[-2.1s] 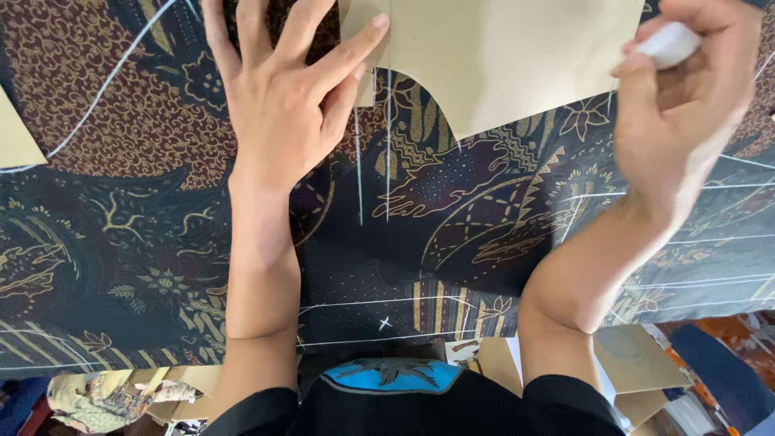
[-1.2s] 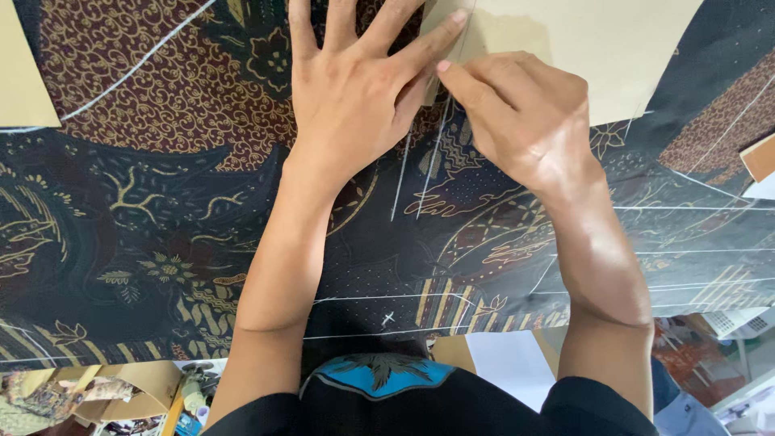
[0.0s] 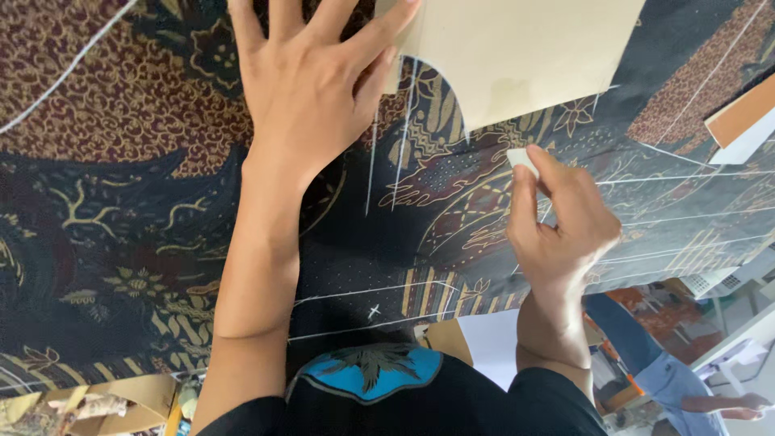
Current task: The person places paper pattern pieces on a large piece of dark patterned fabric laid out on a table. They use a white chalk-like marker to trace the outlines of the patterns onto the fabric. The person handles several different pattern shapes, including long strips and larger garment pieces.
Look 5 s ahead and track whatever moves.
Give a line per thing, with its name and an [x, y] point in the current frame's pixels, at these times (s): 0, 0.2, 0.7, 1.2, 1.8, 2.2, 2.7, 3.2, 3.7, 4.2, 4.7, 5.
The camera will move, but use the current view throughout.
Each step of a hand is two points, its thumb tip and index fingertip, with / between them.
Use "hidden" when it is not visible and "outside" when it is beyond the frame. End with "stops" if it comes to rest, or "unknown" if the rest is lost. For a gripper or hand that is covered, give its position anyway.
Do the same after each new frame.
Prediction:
white tailor's chalk: [521, 160] [505, 150] [532, 146] [570, 142] [599, 125] [600, 116] [603, 147] [607, 151] [670, 212] hidden hidden hidden
tan cardboard pattern piece marked M-L: [521, 55] [529, 57] [529, 53] [538, 56] [530, 42] [527, 49] [522, 67] [592, 82] [757, 92] [376, 322] [217, 375] [8, 409]
left hand: [370, 51]/[402, 2] [376, 54]/[406, 7] [378, 41]/outside [370, 40]/outside [381, 34]/outside [379, 35]/outside [377, 39]/outside unknown
right hand: [522, 166]/[532, 147] [516, 155]/[524, 143] [536, 150]/[548, 130] [578, 147]/[577, 136] [552, 79]/[590, 95] [548, 82]/[610, 81] [593, 102]/[594, 123] [635, 127]/[635, 112] [698, 194]/[704, 167] [416, 373]/[405, 377] [373, 320]/[361, 298] [144, 350]/[141, 340]

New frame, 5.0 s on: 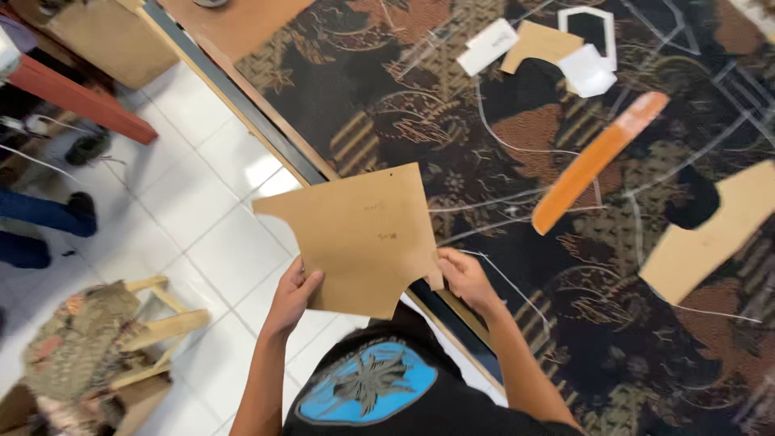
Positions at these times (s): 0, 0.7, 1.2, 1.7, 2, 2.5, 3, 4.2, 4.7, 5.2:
white tailor's chalk: hidden hidden hidden [484, 49] [484, 38] [486, 24] [485, 19] [494, 39] [494, 30] [492, 43]
tan cardboard pattern piece marked M-L: [361, 240] [367, 71] outside [457, 4] [455, 7] outside outside [455, 6] [451, 1] [448, 6]
left hand: [320, 271]/[322, 248] [301, 65]/[308, 59] outside [433, 10]/outside [428, 10]/outside [431, 10]/outside [434, 12]/outside outside outside outside
right hand: [443, 258]/[430, 260] [384, 122]/[382, 124] [444, 35]/[443, 39] [473, 39]/[471, 43] [473, 30]/[473, 33] [474, 18]/[474, 22] [474, 12]/[475, 17] [483, 32]/[484, 37] [485, 20]/[483, 31] [480, 35]/[483, 39]

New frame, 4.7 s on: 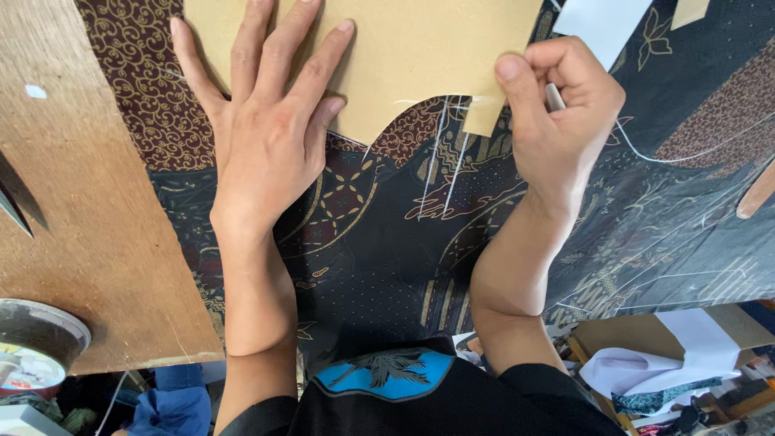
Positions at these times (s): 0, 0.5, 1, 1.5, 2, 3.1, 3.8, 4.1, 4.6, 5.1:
white tailor's chalk: [553, 97] [544, 88] [557, 87] [568, 83] [564, 88] [552, 97] [559, 101] [564, 109] [567, 115] [554, 108]
tan cardboard pattern piece marked M-L: [381, 51] [376, 49] [385, 53] [390, 45] [387, 45] [409, 35] [387, 77] [397, 74] [391, 72] [390, 74]
left hand: [337, 96]/[350, 24] [345, 102]/[349, 40] [350, 102]/[350, 48] [354, 106]/[353, 48] [342, 113]/[373, 38] [344, 116]/[389, 47] [353, 122]/[389, 55] [339, 125]/[402, 61] [351, 118]/[394, 62] [370, 121]/[392, 65]
right hand: [506, 54]/[512, 77] [494, 50]/[509, 64] [506, 56]/[519, 63] [515, 49]/[532, 59] [516, 56]/[529, 62] [507, 75]/[519, 83] [515, 69]/[525, 83] [521, 71]/[526, 86] [525, 72]/[531, 90] [514, 69]/[522, 86]

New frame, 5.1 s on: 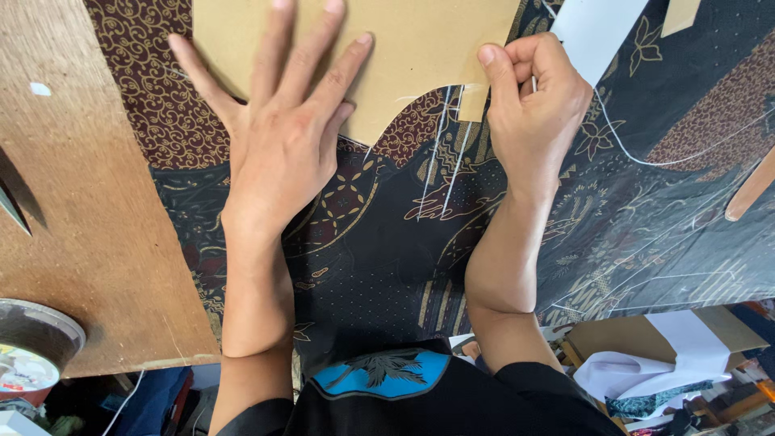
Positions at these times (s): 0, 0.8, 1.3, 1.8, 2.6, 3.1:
white tailor's chalk: [534, 84] [532, 84] [534, 82] [535, 84] [546, 99] [535, 101]
tan cardboard pattern piece marked M-L: [367, 51] [367, 52] [367, 58] [372, 55] [373, 56] [381, 60]
left hand: [348, 99]/[367, 37] [347, 109]/[353, 46] [345, 113]/[346, 62] [345, 118]/[341, 63] [339, 113]/[338, 59] [343, 110]/[355, 61]
right hand: [492, 46]/[501, 63] [488, 46]/[499, 61] [481, 54]/[500, 60] [481, 57]/[500, 66] [505, 58]/[508, 81] [494, 65]/[502, 79]

